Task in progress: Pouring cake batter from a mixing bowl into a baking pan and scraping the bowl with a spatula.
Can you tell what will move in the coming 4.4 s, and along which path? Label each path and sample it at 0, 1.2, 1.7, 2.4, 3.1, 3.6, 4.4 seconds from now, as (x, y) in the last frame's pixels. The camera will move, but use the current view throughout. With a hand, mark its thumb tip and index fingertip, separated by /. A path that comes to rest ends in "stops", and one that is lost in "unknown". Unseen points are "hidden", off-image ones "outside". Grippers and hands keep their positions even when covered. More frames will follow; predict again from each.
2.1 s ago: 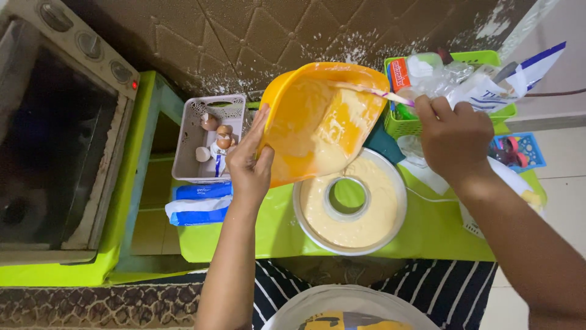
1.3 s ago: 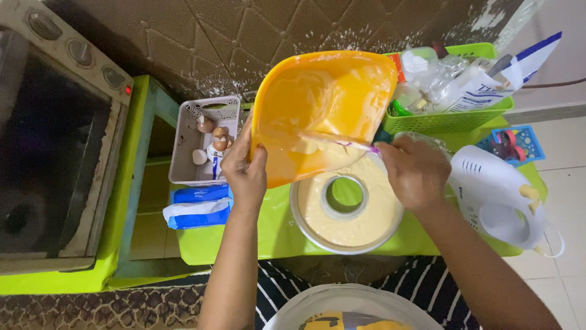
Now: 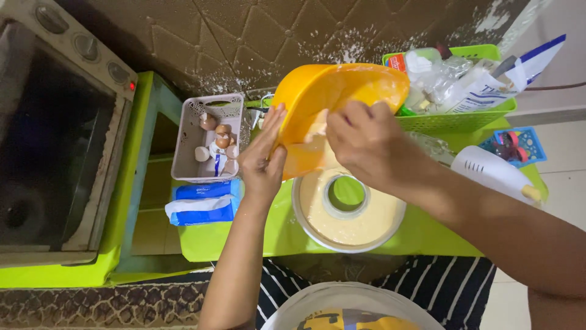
orange plastic mixing bowl: (325, 105) (363, 108) (362, 105) (363, 112) (377, 107) (388, 112) (370, 110)
purple spatula: (317, 130) (386, 148) (332, 187) (373, 162) (391, 146) (405, 151) (418, 132)
left hand: (281, 140)/(287, 115) (324, 157)/(340, 130) (321, 153)/(330, 118) (316, 144)/(329, 121) (329, 157)/(346, 131) (338, 161)/(354, 138) (320, 160)/(335, 133)
right hand: (339, 134)/(341, 136) (416, 175)/(416, 161) (351, 227)/(345, 196) (403, 196)/(398, 176) (431, 171)/(426, 149) (451, 180)/(439, 157) (455, 151)/(453, 138)

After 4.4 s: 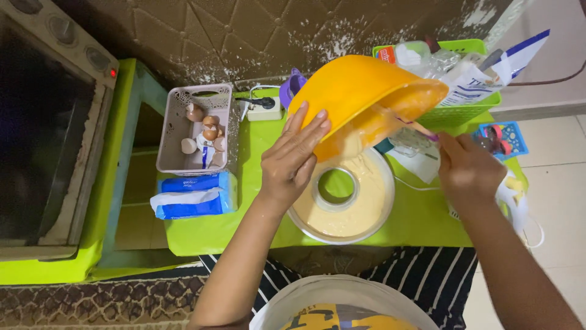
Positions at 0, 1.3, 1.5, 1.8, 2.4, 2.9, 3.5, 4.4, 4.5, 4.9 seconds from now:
orange plastic mixing bowl: (363, 103) (351, 99) (347, 98) (329, 100) (310, 106) (318, 105) (322, 101) (313, 110) stops
purple spatula: (410, 125) (386, 163) (390, 154) (373, 133) (380, 106) (351, 137) (320, 177) (388, 198) stops
left hand: (313, 153)/(328, 126) (299, 136)/(316, 119) (296, 135)/(311, 119) (280, 137)/(292, 121) (266, 154)/(273, 122) (271, 143)/(277, 119) (277, 142)/(286, 121) (266, 144)/(271, 123) stops
right hand: (446, 144)/(444, 131) (421, 185)/(418, 177) (424, 179)/(422, 169) (411, 150)/(408, 145) (420, 136)/(417, 121) (373, 164)/(376, 157) (342, 193)/(338, 190) (415, 224)/(416, 213) (415, 226)/(416, 215) (410, 227)/(411, 217)

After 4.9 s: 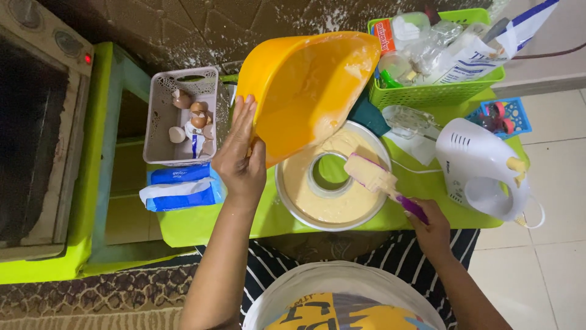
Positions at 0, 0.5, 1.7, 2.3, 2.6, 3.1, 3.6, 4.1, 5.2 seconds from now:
orange plastic mixing bowl: (305, 92) (304, 93) (284, 102) (283, 103) (277, 105) (273, 104) (274, 106) (272, 103) (273, 109)
purple spatula: (385, 185) (372, 195) (376, 148) (377, 158) (366, 132) (360, 179) (368, 191) (388, 204) (361, 186)
left hand: (254, 130)/(257, 107) (253, 130)/(258, 109) (239, 141)/(245, 119) (240, 139)/(247, 117) (235, 145)/(241, 125) (230, 144)/(234, 122) (236, 153)/(233, 122) (236, 151)/(230, 120) (226, 145)/(227, 122)
right hand: (409, 211)/(410, 201) (385, 220)/(390, 215) (387, 172)/(395, 164) (386, 192)/(390, 187) (383, 158)/(387, 151) (388, 207)/(392, 195) (401, 228)/(400, 213) (426, 242)/(424, 227) (394, 212)/(392, 220)

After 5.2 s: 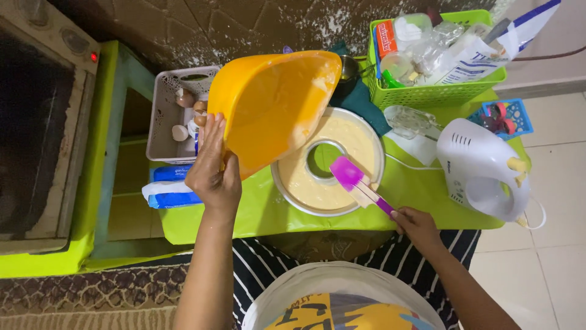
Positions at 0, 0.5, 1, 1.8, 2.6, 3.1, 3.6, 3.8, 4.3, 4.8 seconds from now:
orange plastic mixing bowl: (272, 108) (272, 105) (267, 103) (264, 87) (258, 90) (273, 96) (266, 96) (263, 100) (254, 105) (251, 95)
purple spatula: (362, 186) (392, 211) (373, 135) (313, 138) (298, 184) (375, 197) (409, 212) (426, 204) (373, 103) (356, 111)
left hand: (225, 144)/(226, 121) (232, 151)/(228, 120) (224, 153)/(216, 121) (219, 135)/(218, 107) (221, 139)/(206, 114) (230, 147)/(217, 115) (222, 145)/(204, 116) (221, 147)/(206, 120) (205, 152)/(192, 119) (199, 143)/(184, 109)
right hand: (395, 212)/(393, 221) (432, 240)/(430, 250) (417, 163)/(421, 158) (344, 166)/(342, 165) (334, 199)/(330, 212) (414, 229)/(405, 213) (454, 259)/(438, 233) (476, 249)/(467, 231) (425, 106)/(423, 97) (402, 105)/(403, 100)

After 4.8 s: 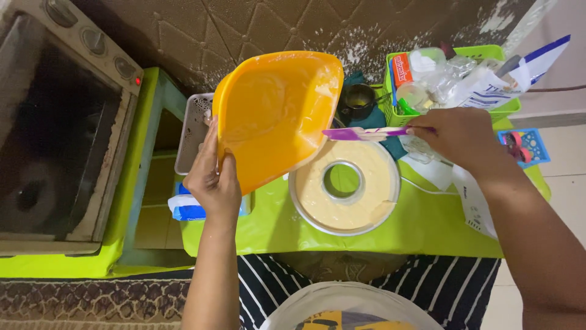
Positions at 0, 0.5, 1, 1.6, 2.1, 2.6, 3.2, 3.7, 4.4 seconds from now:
orange plastic mixing bowl: (277, 115) (273, 105) (265, 103) (292, 105) (312, 93) (306, 88) (274, 95) (277, 100) (253, 113)
purple spatula: (371, 134) (352, 151) (369, 143) (361, 138) (365, 141) (383, 160) (403, 215) (439, 240) (430, 182)
left hand: (228, 155)/(219, 124) (225, 144)/(210, 121) (217, 142)/(202, 122) (250, 142)/(247, 118) (279, 136)/(278, 113) (270, 139)/(260, 115) (242, 150)/(222, 126) (242, 153)/(224, 129) (210, 164)/(192, 141)
right hand: (415, 131)/(416, 126) (397, 150)/(392, 148) (405, 145)/(405, 143) (402, 137)/(404, 149) (400, 141)/(404, 150) (414, 171)/(422, 168) (448, 244)/(441, 232) (490, 279)/(477, 260) (467, 220)/(470, 210)

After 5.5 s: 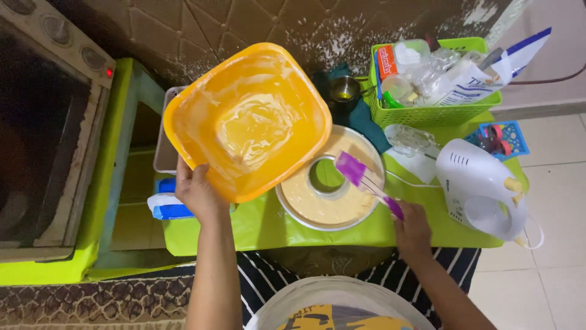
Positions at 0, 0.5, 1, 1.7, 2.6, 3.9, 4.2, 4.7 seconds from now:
orange plastic mixing bowl: (247, 122) (228, 120) (247, 119) (239, 123) (253, 122) (329, 141) (347, 150) (329, 141)
purple spatula: (366, 183) (364, 201) (390, 224) (364, 195) (427, 198) (367, 117) (353, 122) (346, 137)
left hand: (206, 163)/(178, 145) (192, 165)/(159, 149) (205, 168)/(187, 142) (199, 168)/(169, 152) (210, 168)/(192, 144) (274, 178)/(275, 141) (285, 175)/(291, 133) (273, 171)/(260, 132)
right hand: (394, 215)/(397, 203) (395, 236)/(388, 220) (432, 263)/(421, 246) (391, 225)/(387, 221) (463, 245)/(457, 240) (419, 132)/(420, 134) (403, 134)/(406, 133) (396, 153)/(394, 155)

